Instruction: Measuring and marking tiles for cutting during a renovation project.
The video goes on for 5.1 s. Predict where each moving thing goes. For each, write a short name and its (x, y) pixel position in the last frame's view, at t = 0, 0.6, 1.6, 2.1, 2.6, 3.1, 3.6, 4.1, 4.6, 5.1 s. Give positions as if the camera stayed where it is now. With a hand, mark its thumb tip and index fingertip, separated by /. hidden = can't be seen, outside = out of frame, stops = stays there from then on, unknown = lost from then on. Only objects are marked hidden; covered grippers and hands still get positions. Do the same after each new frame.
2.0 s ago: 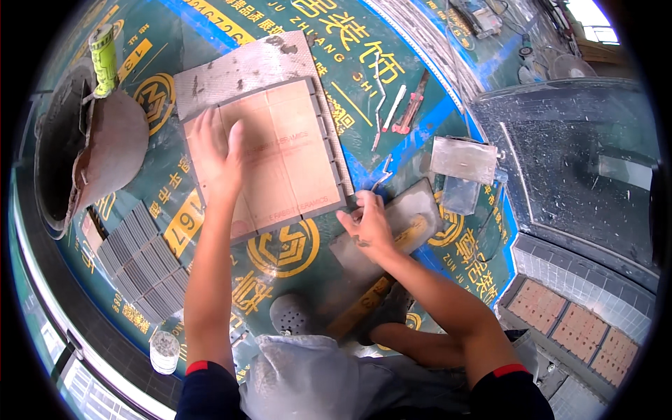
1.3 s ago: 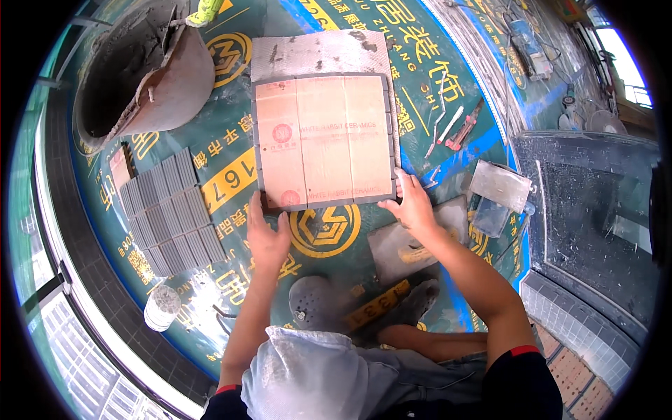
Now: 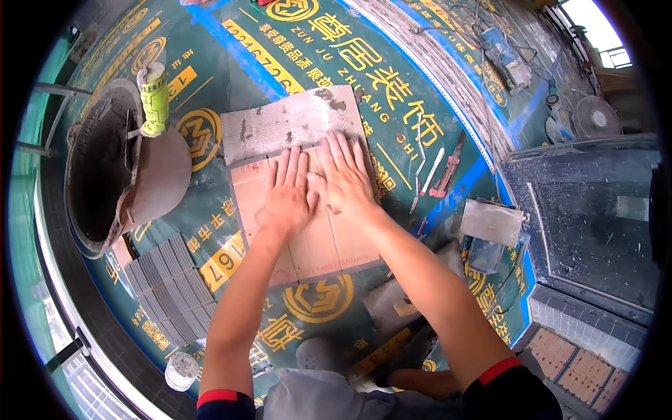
red and black utility knife: (448, 168) (448, 168) (448, 168) (448, 168) (448, 168) (448, 168) (452, 162) (436, 185) (335, 192) (330, 190)
left hand: (314, 189)/(299, 154) (286, 195)/(254, 167) (277, 184)/(243, 160) (313, 166)/(303, 140) (334, 157)/(326, 130) (343, 162)/(329, 135) (386, 286)/(380, 245) (319, 191)/(305, 156) (318, 182)/(308, 150) (319, 182)/(310, 150)
right hand: (314, 181)/(331, 143) (320, 184)/(338, 143) (329, 177)/(343, 141) (341, 184)/(355, 150) (359, 159)/(368, 149) (365, 233)/(373, 212) (434, 163)/(444, 166) (423, 177)/(424, 173) (329, 188)/(340, 163) (324, 191)/(334, 156)

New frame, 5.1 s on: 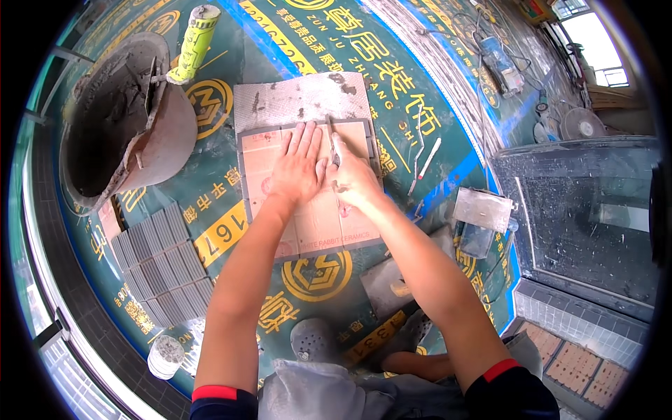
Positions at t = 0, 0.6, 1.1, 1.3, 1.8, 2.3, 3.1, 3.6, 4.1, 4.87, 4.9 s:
red and black utility knife: (337, 165) (337, 166) (339, 173) (341, 183) (346, 224) (348, 241) (350, 257) (353, 288) (404, 263) (433, 181) (433, 181)
right hand: (330, 166)/(340, 136) (331, 162)/(335, 131) (337, 180)/(339, 149) (339, 192)/(341, 159) (344, 231)/(345, 195) (347, 252)/(349, 215) (350, 276)/(350, 241) (351, 302)/(351, 269) (392, 265)/(405, 243) (364, 212)/(369, 215) (364, 212)/(369, 215)

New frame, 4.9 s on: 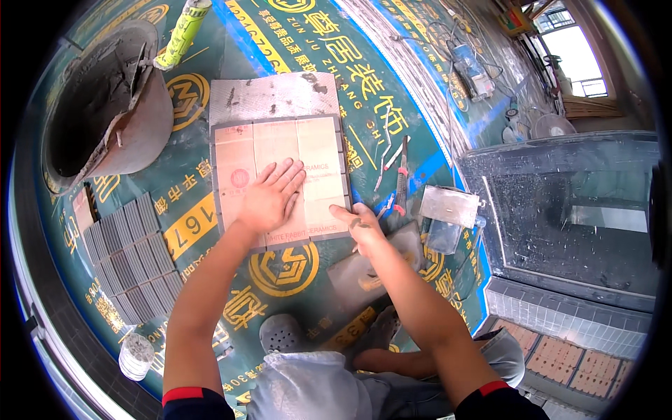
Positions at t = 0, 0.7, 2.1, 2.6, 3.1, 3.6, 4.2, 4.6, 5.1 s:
gray strip-tile sheet: (132, 257) (132, 257) (132, 257) (132, 257) (132, 257) (132, 257) (133, 264) (140, 261) (150, 279)
wide paper-backed tile strip: hidden (333, 166) (309, 297) (97, 329) (71, 212) stops
left hand: (295, 195)/(302, 172) (294, 194)/(300, 168) (291, 314)/(286, 285) (124, 308)/(120, 295) (63, 196)/(68, 197) (74, 214)/(73, 213) (117, 284)/(109, 294) (112, 286)/(110, 293) (119, 311)/(122, 308)
right hand: (331, 207)/(336, 211) (357, 165)/(351, 166) (316, 295)/(314, 269) (286, 237)/(286, 230) (332, 269)/(331, 267) (327, 275)/(329, 277) (301, 284)/(303, 286) (315, 294)/(317, 296) (383, 279)/(385, 278)

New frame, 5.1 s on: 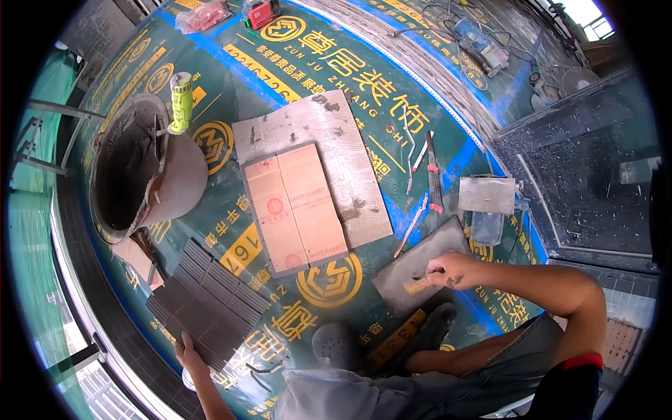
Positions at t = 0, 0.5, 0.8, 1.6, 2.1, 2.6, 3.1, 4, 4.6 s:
red and black utility knife: (434, 175) (434, 175) (434, 175) (434, 175) (434, 164) (438, 162) (438, 172) (433, 168) (378, 180)
gray strip-tile sheet: (207, 302) (254, 317) (346, 215) (319, 193) (308, 198) (325, 189) (264, 199) (292, 198) (299, 197)
left hand: (182, 332)/(186, 330) (208, 311)/(203, 309) (261, 226)/(264, 215) (263, 215)/(261, 214) (253, 222)/(251, 226) (281, 202)/(276, 205) (183, 207)/(170, 216) (354, 198)/(336, 194) (322, 174)/(314, 149)
right hand: (427, 281)/(430, 278) (397, 281)/(394, 273) (363, 211)/(334, 221) (345, 179)/(358, 170) (416, 181)/(430, 167) (411, 177)/(425, 162) (377, 210)/(382, 197) (424, 192)/(435, 175) (366, 175)/(367, 157)

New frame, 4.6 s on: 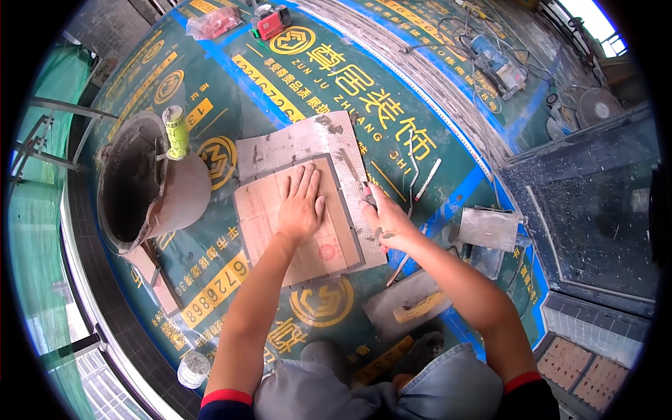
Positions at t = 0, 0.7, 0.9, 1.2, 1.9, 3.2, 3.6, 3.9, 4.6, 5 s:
red and black utility knife: (375, 210) (337, 197) (337, 196) (333, 197) (359, 275) (409, 297) (409, 299) (409, 298) (410, 284) (420, 254)
gray strip-tile sheet: (297, 220) (295, 224) (295, 224) (295, 224) (295, 224) (271, 232) (210, 296) (196, 326) stops
narrow paper-backed tile strip: hidden hidden hidden hidden (345, 209) (345, 209) (345, 209) (345, 209) (339, 203) (363, 207)
left hand: (322, 197)/(316, 171) (321, 197)/(317, 173) (321, 198)/(317, 173) (320, 199)/(317, 172) (316, 194)/(316, 169) (269, 282)/(268, 276) (185, 341)/(186, 336) (179, 362)/(180, 359) (360, 234)/(345, 211) (363, 250)/(363, 227)
right hand: (364, 203)/(368, 183) (335, 199)/(328, 165) (335, 198)/(326, 162) (332, 205)/(326, 166) (361, 288)/(354, 248) (407, 296)/(405, 291) (405, 298)/(404, 293) (404, 299)/(403, 292) (404, 289)/(405, 282) (417, 263)/(418, 252)

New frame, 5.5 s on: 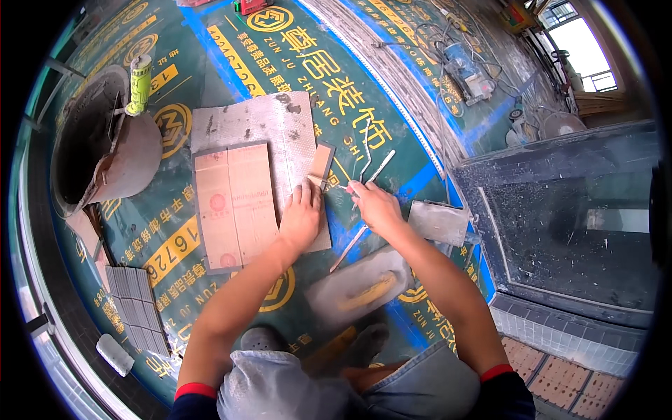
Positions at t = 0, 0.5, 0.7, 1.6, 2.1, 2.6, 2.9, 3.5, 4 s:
red and black utility knife: (359, 196) (348, 192) (350, 193) (351, 197) (359, 199) (367, 198) (359, 193) (344, 187) (370, 203)
narrow paper-backed tile strip: (313, 191) (314, 188) (314, 190) (309, 193) (310, 194) (312, 192) (315, 189) (312, 196) (304, 217)
left hand: (317, 210)/(313, 185) (317, 210)/(313, 187) (315, 212)/(312, 188) (312, 211)/(312, 186) (314, 209)/(312, 186) (318, 205)/(309, 191) (314, 197)/(304, 183) (317, 188)/(311, 188) (313, 187)/(311, 191)
right hand: (356, 199)/(352, 187) (353, 198)/(346, 187) (359, 200)/(350, 187) (356, 202)/(350, 193) (364, 205)/(358, 193) (365, 207)/(366, 197) (355, 199)/(361, 192) (341, 192)/(348, 187) (364, 209)/(367, 195)

